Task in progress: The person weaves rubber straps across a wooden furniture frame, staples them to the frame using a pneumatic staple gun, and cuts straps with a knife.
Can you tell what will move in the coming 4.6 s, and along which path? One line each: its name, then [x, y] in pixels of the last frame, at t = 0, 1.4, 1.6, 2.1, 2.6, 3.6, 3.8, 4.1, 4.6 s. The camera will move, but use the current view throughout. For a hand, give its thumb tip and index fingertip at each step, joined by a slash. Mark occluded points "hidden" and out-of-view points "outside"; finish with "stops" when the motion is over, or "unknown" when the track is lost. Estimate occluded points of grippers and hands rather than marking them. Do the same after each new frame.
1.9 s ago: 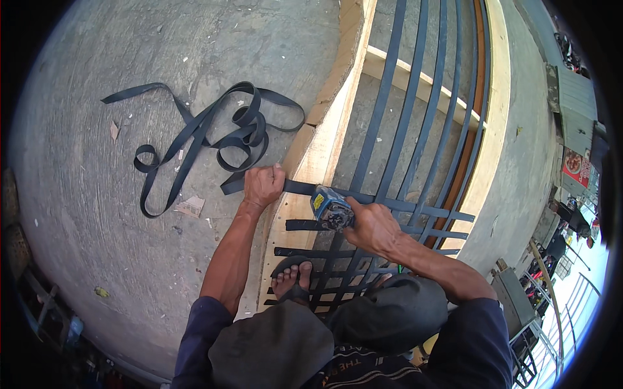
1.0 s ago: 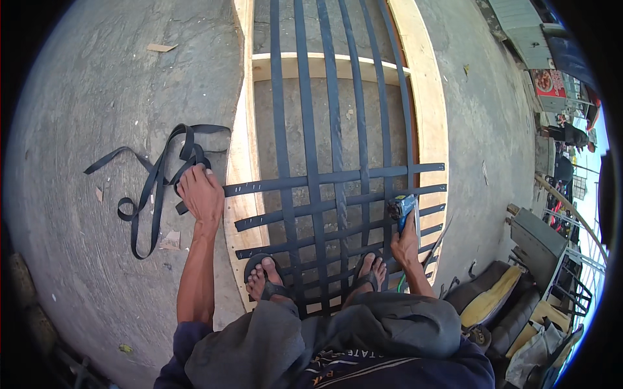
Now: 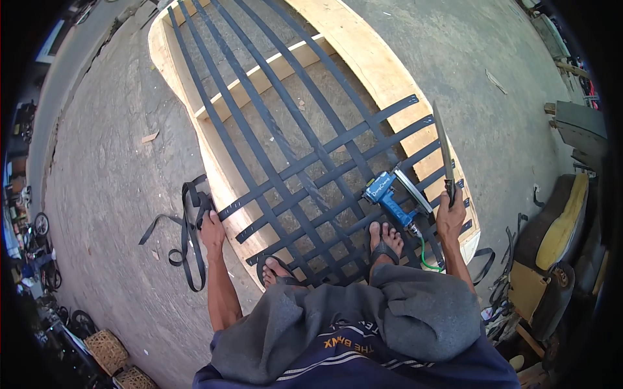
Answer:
long knife with dark handle: [445, 154] [281, 200] [413, 125] [444, 141] stops
long loose black rubber strap: [190, 229] [191, 241] [194, 243] [191, 209] [190, 191] [252, 137] [255, 150] [258, 181] [284, 148]
left hand: [212, 210]/[207, 208] [196, 287]/[199, 289] [185, 289]/[185, 286] [221, 183]/[218, 180] [256, 162]/[262, 169] [265, 130]/[267, 115] [299, 135]/[292, 138] [289, 160]/[284, 167] [298, 116]/[298, 115]
right hand: [446, 192]/[449, 184] [315, 211]/[317, 201] [420, 161]/[427, 146] [450, 171]/[459, 157] [300, 162]/[299, 153] [328, 104]/[330, 115] [309, 109]/[311, 115] [304, 149]/[305, 150] [392, 106]/[395, 111]

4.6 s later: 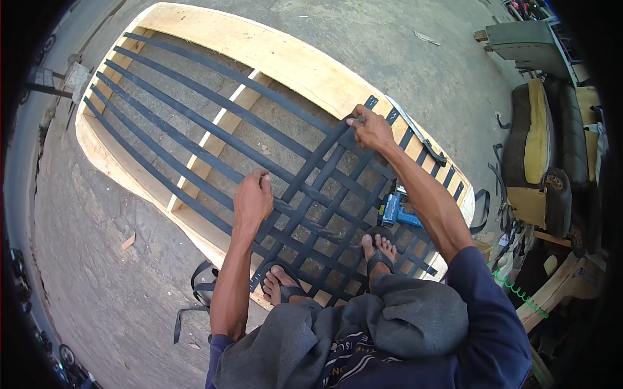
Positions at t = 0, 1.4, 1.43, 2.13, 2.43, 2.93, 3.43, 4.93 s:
blue pneumatic staple gun: [397, 211] [397, 211] [397, 211] [397, 211] [397, 211] [403, 206] [405, 163] [378, 107]
long loose black rubber strap: [277, 219] [294, 176] [298, 174] [311, 181] [330, 148] [323, 126] [297, 159] [265, 219]
left hand: [267, 173]/[264, 170] [311, 122]/[300, 119] [311, 129]/[300, 127] [316, 152]/[306, 157] [322, 136]/[314, 145] [331, 100]/[322, 109] [336, 100]/[329, 112] [308, 133]/[296, 123]
right hand: [348, 120]/[352, 122] [368, 78]/[371, 81] [371, 80]/[374, 82] [388, 155]/[393, 141] [402, 179]/[403, 166] [404, 230]/[401, 207] [398, 178]/[402, 187] [367, 109]/[375, 117]

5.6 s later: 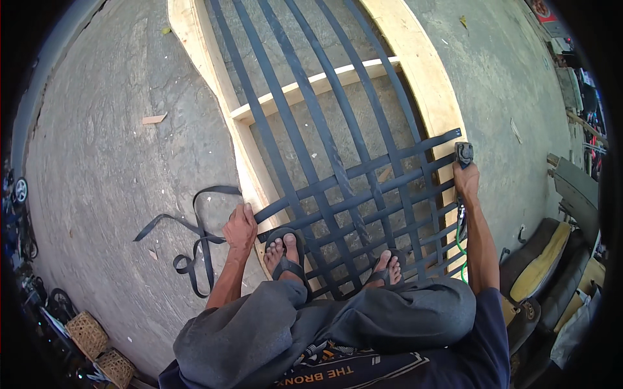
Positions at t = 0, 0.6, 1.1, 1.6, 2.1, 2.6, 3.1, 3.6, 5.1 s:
blue pneumatic staple gun: [464, 160] [417, 165] [270, 223] [266, 224] [249, 224] [355, 217] [441, 266] [438, 277] [438, 277]
long knife with dark handle: [474, 197] [474, 197] [474, 197] [474, 197] [474, 197] [474, 197] [474, 197] [474, 195] [265, 221]
long loose black rubber strap: [209, 233] [205, 230] [200, 234] [198, 235] [196, 232] [197, 233] [220, 226] [220, 226] [200, 257]
left hand: [248, 202]/[246, 208] [236, 201]/[236, 214] [249, 197]/[256, 207] [249, 197]/[256, 208] [251, 197]/[258, 206] [241, 196]/[247, 204] [344, 188]/[348, 162] [238, 183]/[227, 170] [244, 217]/[242, 218]
right hand: [456, 160]/[460, 161] [421, 175]/[429, 174] [300, 238]/[298, 217] [300, 241]/[298, 219] [286, 244]/[283, 221] [380, 236]/[387, 212] [421, 280]/[438, 261] [462, 225]/[475, 212] [285, 222]/[292, 218]

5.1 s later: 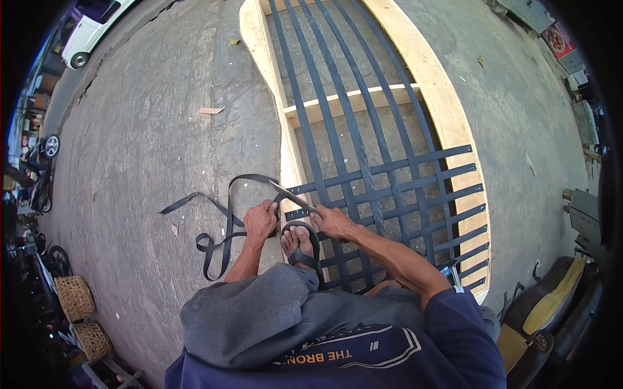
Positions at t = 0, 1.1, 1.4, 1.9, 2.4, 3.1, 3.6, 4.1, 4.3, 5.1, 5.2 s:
long knife with dark handle: [295, 198] [477, 181] [486, 200] stops
long loose black rubber strap: [229, 216] [257, 180] [256, 170] [288, 176] [378, 90] [370, 156] [365, 157] [362, 153] [378, 130] [482, 76] [466, 93]
left hand: [275, 200]/[272, 202] [321, 159]/[321, 158] [330, 162]/[338, 160] [277, 183]/[272, 182] [371, 83]/[376, 66] [366, 151]/[366, 157] [368, 137]/[372, 137] [369, 143]/[371, 142] [361, 130]/[359, 119] [472, 92]/[470, 92] [451, 110]/[446, 116]
right hand: [312, 208]/[318, 209] [466, 195]/[476, 192] [417, 175]/[422, 165] [411, 135]/[420, 140] [446, 106]/[454, 106] [392, 145]/[389, 145] [382, 146]/[381, 131] [387, 141]/[388, 143] [411, 112]/[411, 117] [486, 81]/[477, 95] [473, 95]/[466, 110]

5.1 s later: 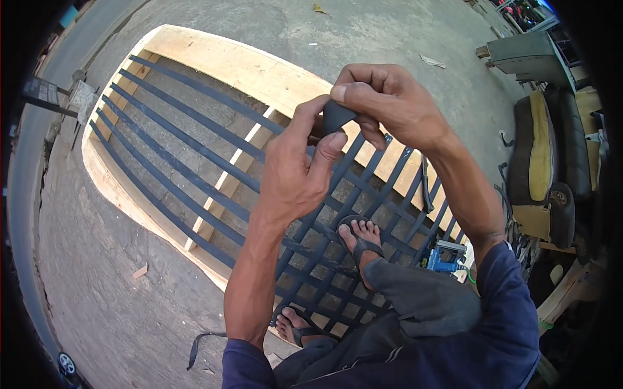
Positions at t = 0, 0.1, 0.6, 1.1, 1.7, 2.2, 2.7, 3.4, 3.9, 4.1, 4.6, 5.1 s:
blue pneumatic staple gun: [446, 259] [446, 259] [446, 259] [446, 259] [441, 261] [443, 256] [381, 110] [376, 108] [372, 119] [376, 133] [370, 139] [376, 135]
long loose black rubber strap: [326, 131] [322, 129] [266, 195] [292, 190] [288, 190] [288, 190] [286, 190] [284, 188] [281, 197] [264, 270] [263, 276] [260, 298]
left hand: [329, 127]/[328, 109] [322, 137]/[322, 140] [323, 165]/[330, 163] [338, 139]/[326, 128] [341, 136]/[348, 121] [339, 137]/[346, 124] [344, 136]/[352, 121] [344, 133]/[351, 120] [273, 215]/[277, 197] [250, 296]/[240, 282] [271, 279]/[256, 272] [245, 321]/[256, 336]
right hand: [338, 86]/[340, 107] [334, 105]/[339, 124] [326, 149]/[325, 151] [356, 100]/[355, 98] [441, 277]/[441, 259] [435, 267]/[436, 246] [378, 110]/[383, 118] [371, 108]/[379, 117] [367, 118]/[375, 127] [371, 129]/[381, 136] [365, 127]/[375, 134] [377, 126]/[384, 132]

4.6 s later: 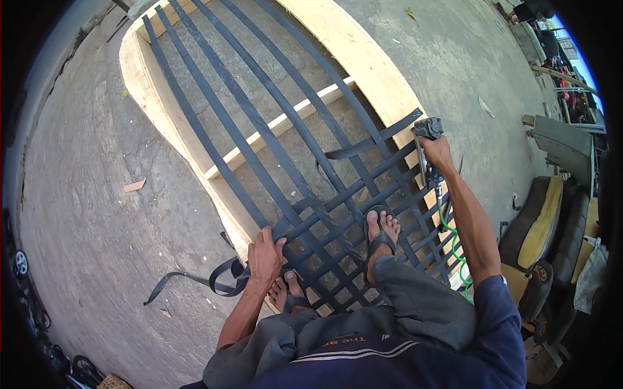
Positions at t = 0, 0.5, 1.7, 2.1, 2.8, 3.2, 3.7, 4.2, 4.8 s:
blue pneumatic staple gun: [429, 146] [435, 145] [276, 248] [270, 251] [269, 252] [272, 258] [336, 225] [434, 271] [436, 284]
long knife with dark handle: [459, 170] [459, 170] [459, 170] [459, 170] [459, 170] [459, 170] [459, 170] [459, 170] [461, 195]
long loose black rubber strap: [277, 231] [264, 254] [229, 281] [228, 283] [225, 281] [226, 284] [224, 282] [217, 260] [217, 260]
left hand: [279, 237]/[266, 225] [237, 272]/[241, 292] [247, 240]/[254, 250] [245, 239]/[253, 248] [243, 239]/[252, 249] [244, 240]/[252, 251] [235, 240]/[239, 246] [292, 203]/[285, 181] [281, 211]/[271, 199]
right hand: [422, 134]/[426, 143] [431, 137]/[434, 145] [289, 255]/[282, 234] [282, 256]/[276, 238] [279, 261]/[273, 242] [279, 263]/[274, 243] [339, 241]/[340, 222] [370, 216]/[380, 213] [445, 201]/[464, 193]

